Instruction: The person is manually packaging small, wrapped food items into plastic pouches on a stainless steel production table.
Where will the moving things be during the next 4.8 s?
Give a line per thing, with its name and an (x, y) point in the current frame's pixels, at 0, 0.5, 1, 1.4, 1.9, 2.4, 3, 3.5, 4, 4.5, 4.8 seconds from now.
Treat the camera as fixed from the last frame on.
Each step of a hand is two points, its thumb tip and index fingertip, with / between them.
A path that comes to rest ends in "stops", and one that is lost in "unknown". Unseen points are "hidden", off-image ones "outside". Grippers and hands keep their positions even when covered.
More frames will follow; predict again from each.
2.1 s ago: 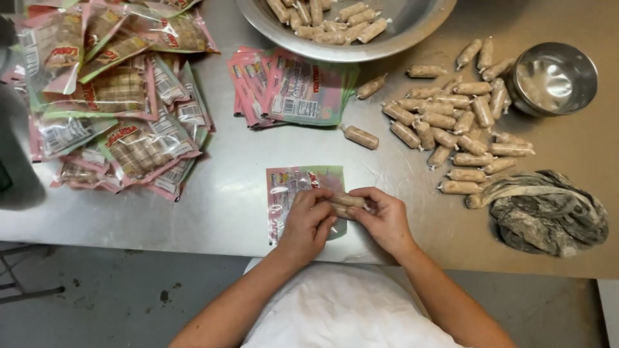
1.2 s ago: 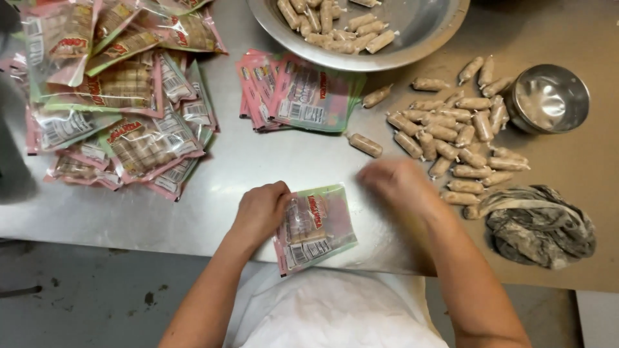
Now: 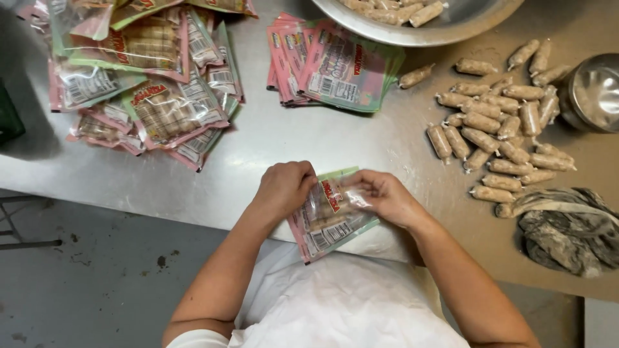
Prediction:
pink and green plastic pouch: (331, 215) (330, 215) (326, 214) (328, 220) (326, 216) (320, 214) (268, 79) outside outside outside hidden
pink and green plastic pouch: (350, 69) (350, 69) (350, 69) (350, 69) (350, 69) (350, 69) (350, 69) (350, 69) (350, 68) (350, 149) (335, 188)
pair of wrapped sausages: (343, 196) (317, 205) hidden hidden hidden hidden hidden hidden hidden hidden hidden
wrapped sausage: (439, 142) (439, 142) (356, 192) (342, 184) (325, 180) hidden hidden hidden hidden hidden hidden
pair of wrapped sausages: hidden hidden hidden hidden hidden hidden hidden hidden (422, 91) (446, 137) (400, 211)
left hand: (313, 179)/(310, 182) (313, 183)/(308, 187) (299, 188)/(296, 193) (305, 202)/(302, 198) (303, 177)/(302, 181) (311, 178)/(308, 179) (246, 61)/(229, 73) (332, 100)/(327, 94) (341, 100)/(342, 95) (339, 185)/(337, 179) (367, 224)/(356, 208)
right hand: (348, 199)/(341, 186) (359, 180)/(350, 161) (376, 195)/(373, 182) (349, 190)/(351, 178) (344, 177)/(339, 169) (339, 216)/(330, 156) (409, 170)/(411, 150) (429, 134)/(429, 127) (424, 100)/(422, 89) (439, 151)/(444, 134) (407, 213)/(403, 196)

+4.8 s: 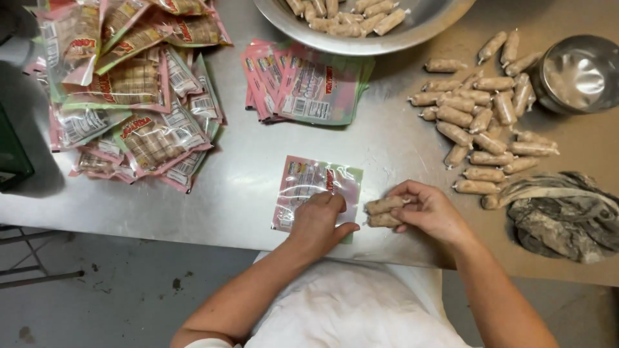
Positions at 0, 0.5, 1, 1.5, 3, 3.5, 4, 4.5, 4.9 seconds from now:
pink and green plastic pouch: (317, 195) (315, 194) (313, 192) (317, 211) (313, 228) (316, 228) (312, 230) stops
pair of wrapped sausages: (384, 213) (369, 207) (367, 209) (325, 213) (305, 236) hidden hidden hidden hidden
pair of wrapped sausages: hidden hidden hidden hidden (404, 208) (320, 209) (300, 224) hidden hidden
wrapped sausage: hidden hidden hidden hidden (478, 174) (478, 174) (413, 188) (346, 202) (314, 194)
left hand: (353, 228)/(341, 213) (345, 211)/(340, 214) (342, 209)/(336, 212) (312, 180)/(317, 167) (294, 192)/(297, 191) (297, 198)/(294, 201) (292, 203)/(287, 210) (286, 200)/(284, 205) (291, 194)/(289, 197)
right hand: (391, 214)/(386, 197) (377, 212)/(380, 197) (379, 214)/(382, 198) (337, 224)/(330, 200) (400, 223)/(389, 188) (347, 206)/(340, 184) (429, 166)/(430, 149) (351, 208)/(347, 195) (327, 199)/(331, 182)

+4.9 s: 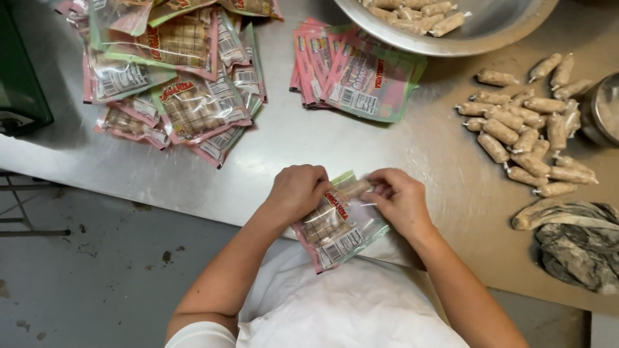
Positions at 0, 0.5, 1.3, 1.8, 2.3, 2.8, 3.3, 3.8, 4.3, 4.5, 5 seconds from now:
pink and green plastic pouch: (339, 222) (334, 222) outside outside outside outside hidden hidden hidden hidden hidden
pink and green plastic pouch: (371, 78) (371, 78) (371, 78) (373, 80) (373, 70) (384, 173) (369, 191) (379, 193) (381, 221) (375, 223) (374, 225)
pair of wrapped sausages: hidden hidden hidden hidden (460, 149) (475, 201) (435, 232) (398, 217) (371, 216) (368, 218) (364, 224)
left hand: (328, 184)/(323, 188) (329, 186)/(326, 188) outside (352, 115)/(358, 98) (359, 104)/(359, 96) (363, 206)/(358, 203) (390, 227)/(385, 218) (410, 223)/(404, 223) (376, 180)/(369, 181) (382, 186)/(374, 186) (375, 182)/(366, 184)
right hand: (361, 195)/(368, 179) (349, 206)/(358, 167) (439, 181)/(437, 171) (441, 175)/(441, 167) (461, 169)/(466, 149) (479, 206)/(472, 188) (442, 240)/(443, 219) (400, 219)/(399, 201) (380, 236)/(377, 223) (380, 238)/(364, 226) (373, 244)/(373, 233)

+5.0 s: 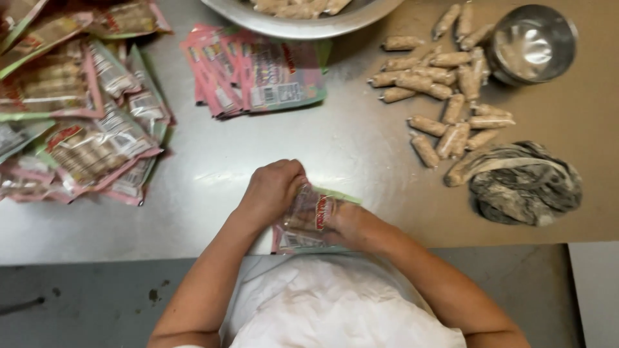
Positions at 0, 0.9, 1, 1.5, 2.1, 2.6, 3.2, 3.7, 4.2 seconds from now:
pink and green plastic pouch: (314, 220) (296, 216) (296, 218) (293, 225) (291, 227) (290, 232) (282, 231) (150, 79) hidden
pair of wrapped sausages: hidden (319, 193) (317, 196) (286, 213) (277, 226) hidden hidden hidden hidden
wrapped sausage: (399, 94) (399, 94) (399, 94) (399, 94) (396, 102) (302, 193) hidden hidden hidden
left hand: (307, 178)/(299, 181) (278, 184)/(276, 187) (276, 187)/(276, 190) (282, 191)/(280, 196) (279, 216)/(270, 210) (274, 202)/(271, 204) (271, 201)/(267, 199) (135, 71)/(146, 9) (161, 35)/(163, 11)
right hand: (317, 239)/(315, 229) (327, 205)/(334, 195) (330, 203)/(339, 191) (320, 207)/(309, 181) (391, 101)/(387, 91) (315, 194)/(324, 188) (315, 198)/(291, 197) (367, 167)/(362, 166) (361, 170)/(355, 168)

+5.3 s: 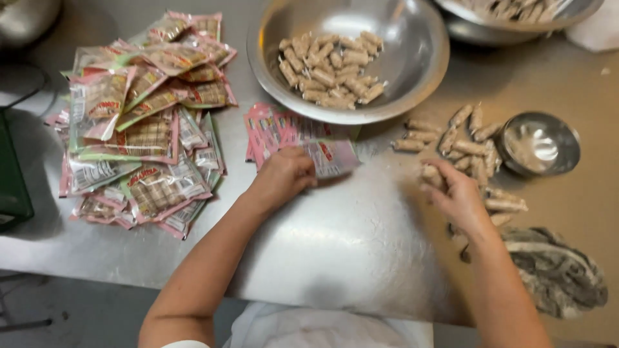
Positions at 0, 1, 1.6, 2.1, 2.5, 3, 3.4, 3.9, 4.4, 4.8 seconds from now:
pink and green plastic pouch: (324, 159) (312, 250) (312, 255) (313, 273) (311, 274) (308, 276) (307, 270) (306, 272) (303, 276) (300, 271)
pair of wrapped sausages: (432, 177) (368, 278) (333, 270) (307, 264) (300, 275) (300, 281) (299, 273) hidden hidden hidden
pair of wrapped sausages: hidden hidden hidden hidden hidden (404, 147) (373, 255) (309, 255) (288, 267) hidden
wrapped sausage: hidden (457, 220) (457, 220) (457, 220) (457, 220) hidden hidden hidden hidden (393, 234)
left hand: (315, 184)/(310, 177) (326, 278)/(327, 280) (353, 291)/(349, 292) (308, 234)/(303, 237) (288, 239)/(284, 242) (287, 247)/(289, 243) (292, 240)/(292, 239) (295, 242)/(291, 243) (288, 247)/(283, 252) (275, 251)/(271, 258)
right hand: (426, 191)/(425, 165) (380, 290)/(380, 269) (335, 277)/(333, 267) (324, 289)/(329, 284) (378, 238)/(374, 231) (405, 151)/(398, 136) (375, 263)/(377, 247) (346, 239)/(341, 223) (406, 216)/(409, 205) (404, 247)/(404, 237)

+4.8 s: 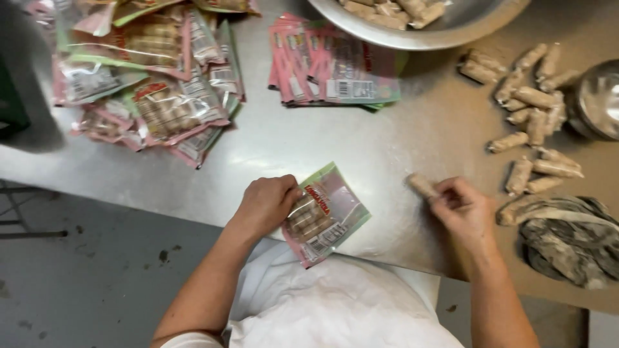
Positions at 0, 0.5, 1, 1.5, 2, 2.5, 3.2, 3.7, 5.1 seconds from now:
pink and green plastic pouch: (324, 215) (312, 217) (302, 212) outside outside outside hidden hidden hidden
pink and green plastic pouch: (361, 72) (361, 72) (361, 72) (361, 72) (358, 71) (368, 75) (361, 196) (364, 196) (369, 220)
wrapped sausage: (423, 187) (308, 190) hidden hidden hidden hidden hidden hidden hidden
pair of wrapped sausages: (481, 67) (481, 67) (481, 67) (481, 67) (481, 67) (448, 101) (429, 238) (415, 235) (351, 222)
pair of wrapped sausages: hidden hidden hidden hidden hidden hidden (538, 181) (538, 181) (509, 175)
left hand: (299, 191)/(293, 198) (302, 177)/(299, 181) (295, 170)/(294, 174) outside (336, 105)/(341, 85) (350, 107)/(351, 105) (378, 238)/(374, 226) (378, 231)/(376, 230) (352, 182)/(346, 184)
right hand: (434, 201)/(436, 191) (338, 172)/(328, 163) (316, 208)/(310, 150) (400, 170)/(399, 164) (460, 115)/(460, 109) (443, 108)/(448, 97) (437, 240)/(435, 220) (425, 248)/(435, 229) (487, 184)/(511, 169)

